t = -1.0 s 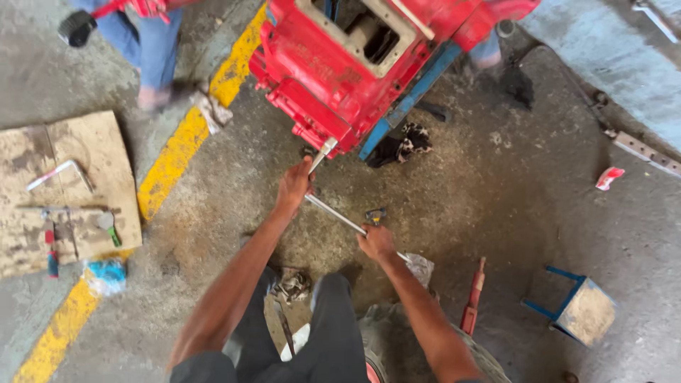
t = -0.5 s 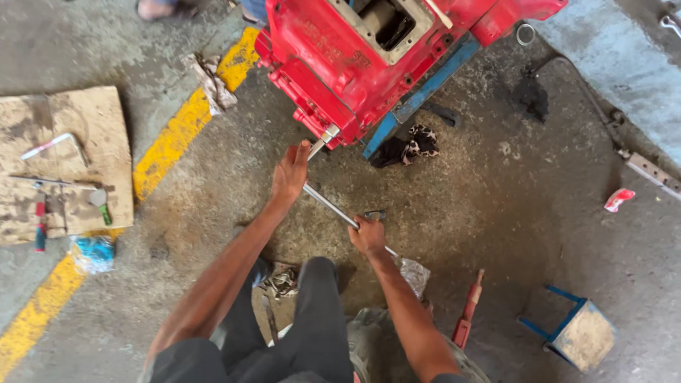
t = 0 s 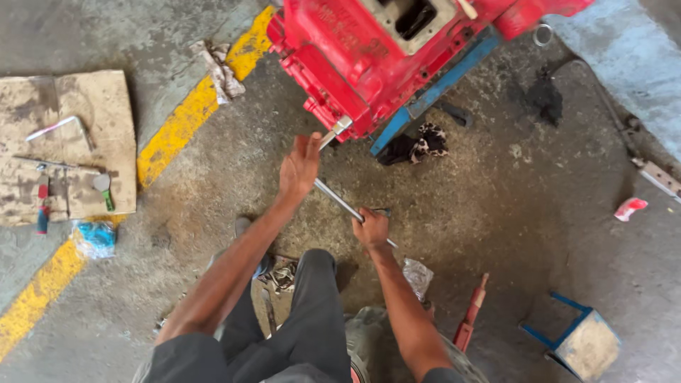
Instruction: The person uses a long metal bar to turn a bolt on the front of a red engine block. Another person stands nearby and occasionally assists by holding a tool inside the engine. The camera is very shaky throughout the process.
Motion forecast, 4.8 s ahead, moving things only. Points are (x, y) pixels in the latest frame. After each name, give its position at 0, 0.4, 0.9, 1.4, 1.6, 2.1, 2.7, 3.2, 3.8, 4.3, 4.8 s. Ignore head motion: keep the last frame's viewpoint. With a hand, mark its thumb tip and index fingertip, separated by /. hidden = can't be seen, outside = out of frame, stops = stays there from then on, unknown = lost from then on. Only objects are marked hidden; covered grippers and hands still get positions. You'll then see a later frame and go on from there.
long metal socket wrench bar: (342, 203) (338, 204) (353, 225) (358, 228) (358, 224) (359, 222) (357, 220) (354, 219) (345, 234) (350, 221) (345, 211)
left hand: (317, 137)/(312, 145) (323, 148)/(320, 141) (336, 155)/(341, 160) (342, 150)/(341, 159) (332, 143)/(339, 161) (337, 135)/(341, 162) (335, 138)/(336, 165) (335, 143)/(336, 169) (332, 159)/(334, 157) (340, 155)/(340, 159) (337, 162)/(336, 150)
right hand: (349, 206)/(357, 211) (344, 223)/(354, 226) (381, 263)/(395, 270) (388, 265)/(398, 268) (388, 261)/(394, 264) (384, 253)/(391, 252) (382, 251)/(387, 251) (374, 248)/(386, 250) (369, 264)/(378, 264) (365, 242)/(374, 244) (359, 216)/(363, 220)

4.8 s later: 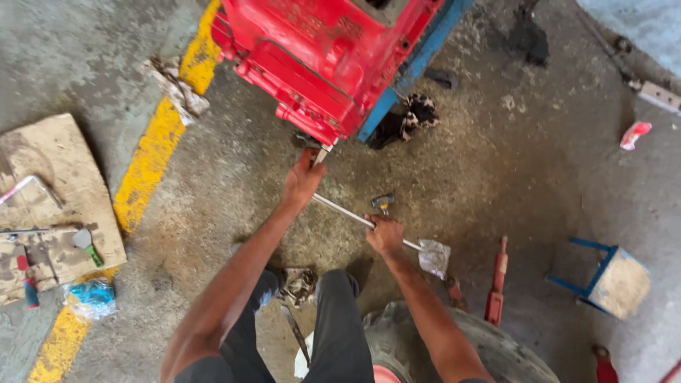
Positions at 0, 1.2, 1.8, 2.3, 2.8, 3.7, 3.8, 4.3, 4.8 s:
long metal socket wrench bar: (345, 211) (328, 209) (331, 203) (334, 197) (328, 191) (323, 190) (325, 190) (305, 192) (307, 181)
left hand: (324, 160)/(320, 146) (298, 133)/(300, 118) (300, 121)/(306, 110) (302, 123)/(307, 122) (299, 128)/(298, 130) (292, 124)/(281, 112) (296, 121)/(285, 105) (259, 101)/(259, 98) (267, 92)/(266, 92)
right hand: (361, 212)/(366, 215) (359, 238)/(371, 240) (374, 236)/(380, 230) (374, 222)/(379, 223) (357, 210)/(363, 204) (344, 197)/(351, 196) (341, 200)/(350, 196) (347, 229)/(362, 228) (331, 200)/(344, 203)

